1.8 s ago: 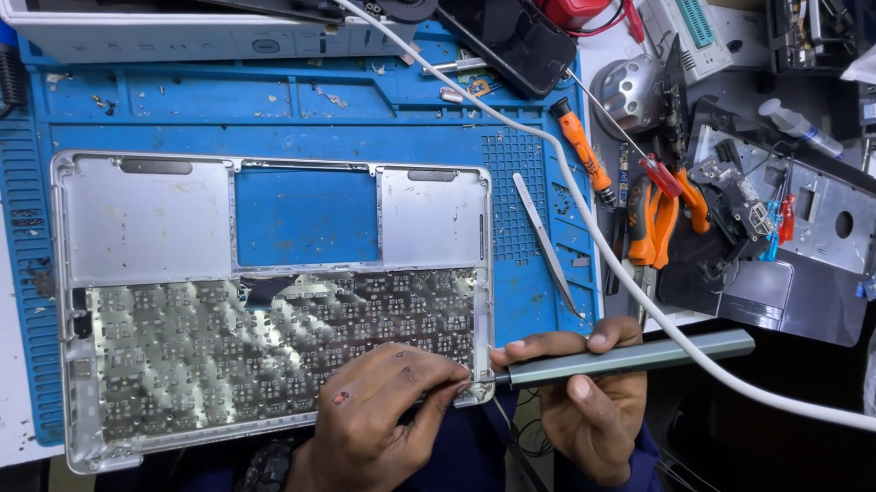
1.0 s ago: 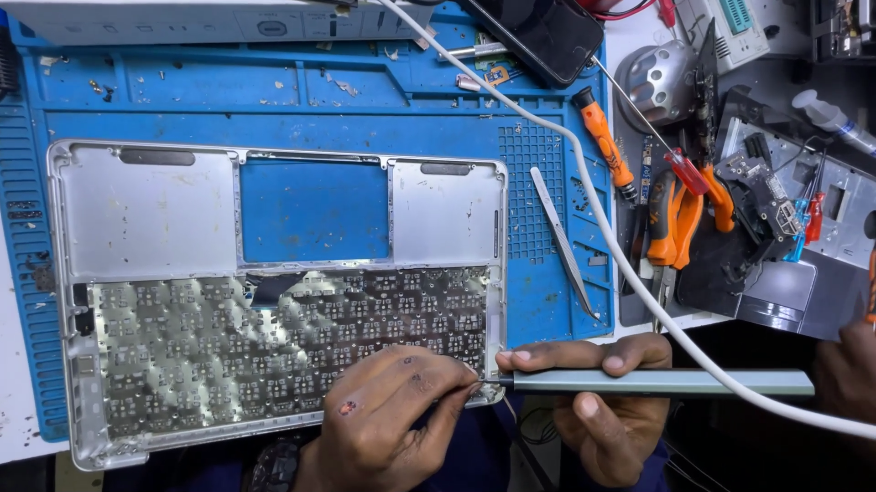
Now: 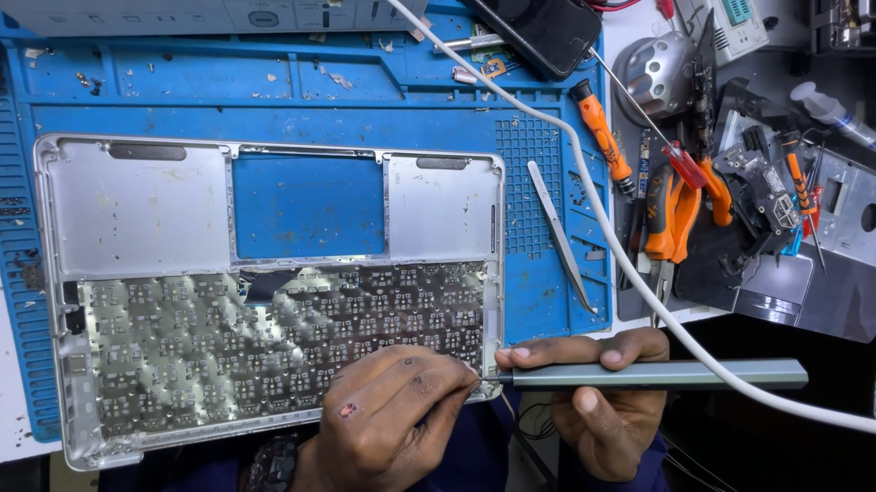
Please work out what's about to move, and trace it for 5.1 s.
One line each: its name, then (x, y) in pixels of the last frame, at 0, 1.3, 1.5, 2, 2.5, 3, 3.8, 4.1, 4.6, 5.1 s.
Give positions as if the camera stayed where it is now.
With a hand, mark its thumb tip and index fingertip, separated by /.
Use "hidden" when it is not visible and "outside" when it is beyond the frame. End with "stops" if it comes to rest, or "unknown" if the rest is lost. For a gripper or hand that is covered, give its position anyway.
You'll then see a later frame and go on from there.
grey-green electric screwdriver: (654, 374) (542, 442) (667, 243) (667, 252) (810, 262) (770, 245) (813, 287) (776, 383) (660, 428) (656, 425)
left hand: (474, 374)/(470, 379) (482, 418)/(487, 388) (483, 416)/(490, 375) (483, 414)/(489, 385) (494, 414)/(497, 385) (495, 413)/(497, 383) (481, 398)/(488, 365) (471, 395)/(471, 355) (472, 411)/(468, 390) (465, 407)/(464, 401)
right hand: (588, 389)/(606, 366) (571, 420)/(541, 366) (635, 252)/(645, 224) (636, 244)/(636, 224) (753, 244)/(749, 229) (717, 219)/(726, 211) (765, 256)/(773, 242) (749, 389)/(750, 348) (635, 440)/(651, 422) (627, 435)/(647, 420)

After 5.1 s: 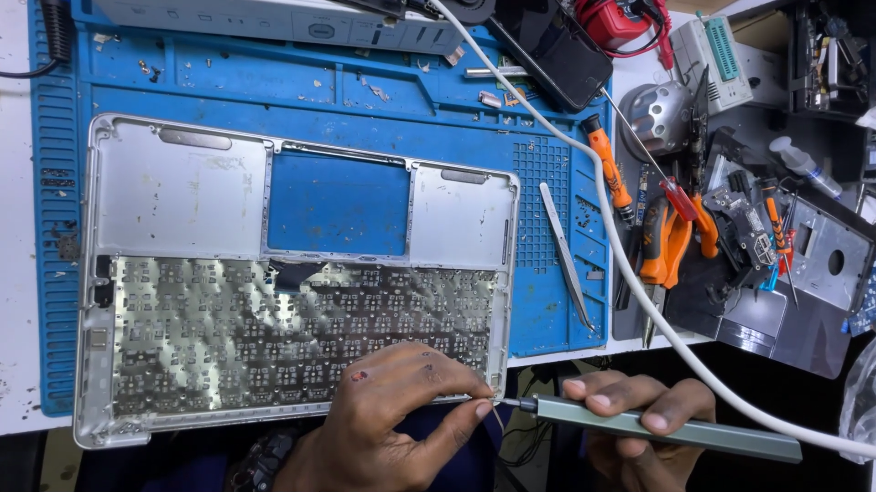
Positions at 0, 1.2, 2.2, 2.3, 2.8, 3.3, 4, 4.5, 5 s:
grey-green electric screwdriver: (660, 428) (637, 345) (667, 387) (667, 388) (671, 389) (677, 396) (674, 382) (693, 367) (653, 360)
left hand: (488, 400)/(487, 395) (497, 395)/(496, 389) (505, 391)/(501, 394) (506, 391)/(502, 393) (510, 394)/(506, 398) (513, 386)/(505, 392) (513, 382)/(509, 373) (519, 440)/(503, 303) (493, 349)/(493, 287)
right hand: (632, 437)/(651, 423) (622, 358)/(621, 284) (617, 407)/(676, 314) (617, 408)/(676, 314) (616, 410)/(674, 319) (613, 415)/(678, 338) (613, 400)/(668, 322) (632, 367)/(694, 312) (616, 348)/(686, 321)

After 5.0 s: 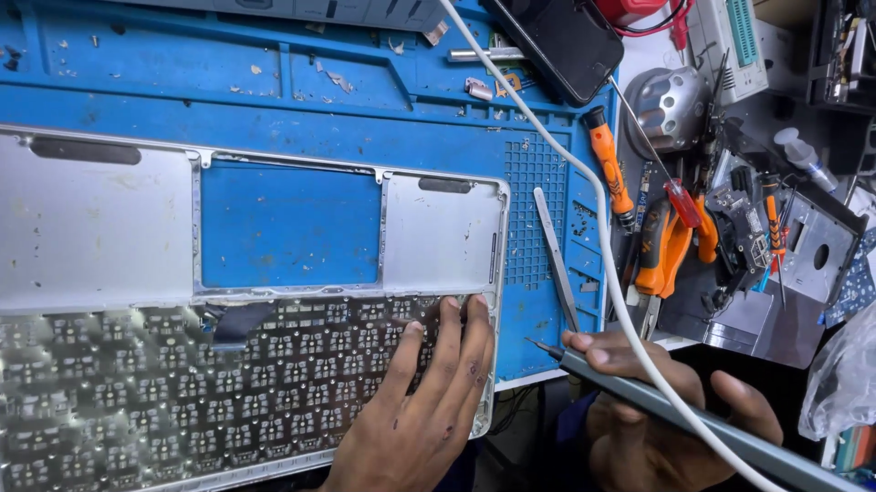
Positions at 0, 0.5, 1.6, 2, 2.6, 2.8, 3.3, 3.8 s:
grey-green electric screwdriver: (684, 421) (617, 351) (588, 328) (584, 325) (588, 326) (591, 331) (604, 337) (609, 338)
left hand: (491, 386)/(490, 313) (492, 373)/(481, 300) (481, 353)/(473, 294) (481, 354)/(474, 294) (484, 357)/(475, 293) stops
right hand: (637, 399)/(729, 380) (620, 341)/(552, 302) (544, 314)/(532, 288) (543, 306)/(527, 282) (536, 308)/(531, 278) (536, 312)/(531, 280) (538, 318)/(590, 302) (541, 315)/(594, 293)

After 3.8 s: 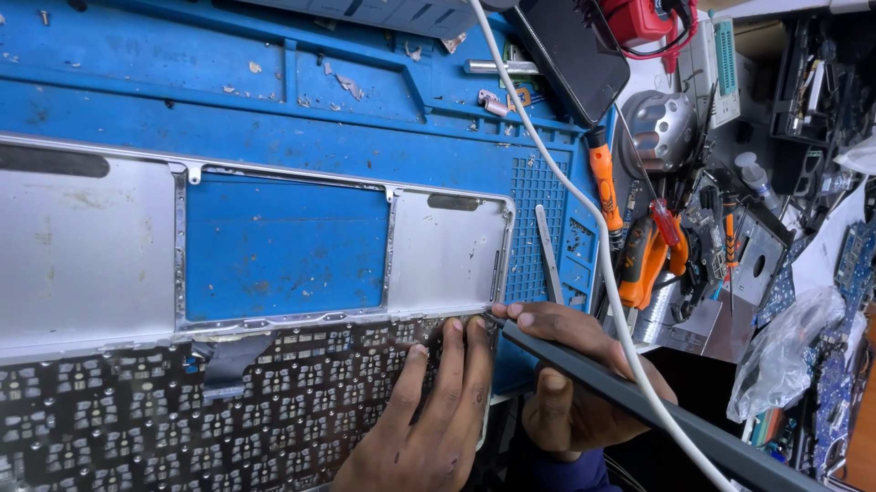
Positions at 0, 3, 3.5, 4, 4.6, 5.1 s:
grey-green electric screwdriver: (637, 403) hidden hidden (575, 371) (638, 392) (616, 386)
right hand: (562, 372)/(620, 356) (623, 412)/(694, 371) (602, 389)/(693, 360) (551, 372)/(572, 339) (542, 351)/(535, 305) (526, 351)/(529, 311)

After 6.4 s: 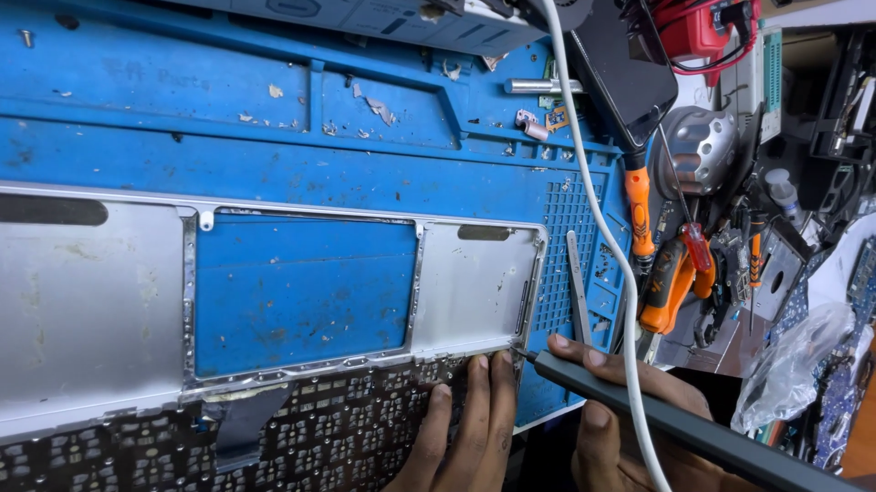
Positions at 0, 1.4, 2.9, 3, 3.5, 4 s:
grey-green electric screwdriver: (677, 425) (671, 443) (762, 490) outside (713, 461) (714, 471)
left hand: (520, 436)/(512, 363) (524, 460)/(517, 370) (538, 459)/(536, 383) (539, 460)/(538, 383) (537, 465)/(527, 378) (534, 465)/(526, 378)
right hand: (599, 393)/(599, 356) (585, 396)/(569, 360) (674, 476)/(766, 448) (673, 482)/(804, 470) (712, 425)/(648, 400) (664, 426)/(673, 410)

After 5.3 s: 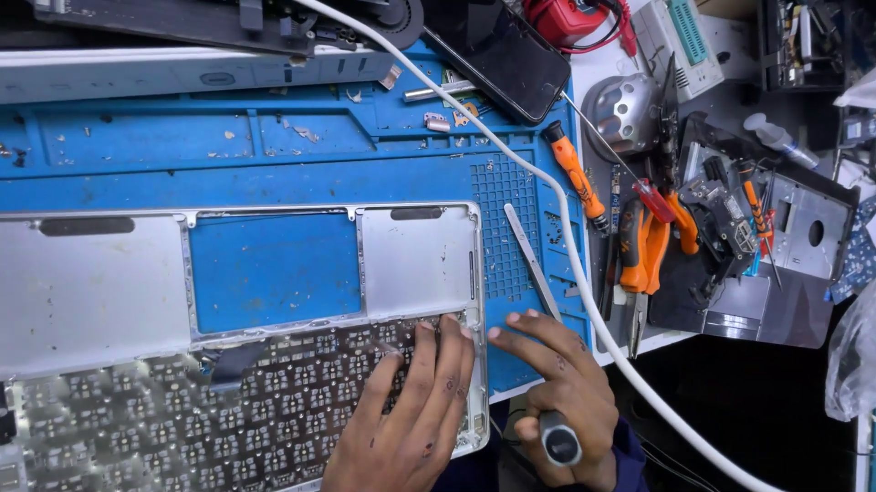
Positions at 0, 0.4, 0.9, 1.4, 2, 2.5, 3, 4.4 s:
grey-green electric screwdriver: (556, 437) (550, 460) outside outside outside outside outside (524, 378)
silver curved tweezers: (535, 269) (535, 269) (535, 269) (535, 269) (535, 269) (535, 269) (535, 269) (575, 306)
left hand: (473, 396)/(462, 333) (471, 410)/(467, 343) (472, 448)/(478, 383) (476, 447)/(480, 420) (478, 443)/(481, 422) (469, 436)/(465, 430) (445, 442)/(445, 425) (441, 450)/(440, 440)
right hand: (530, 431)/(524, 416) (530, 454)/(525, 433) outside/(490, 461) outside outside outside/(576, 491) (456, 452)/(459, 426) (578, 342)/(592, 340)

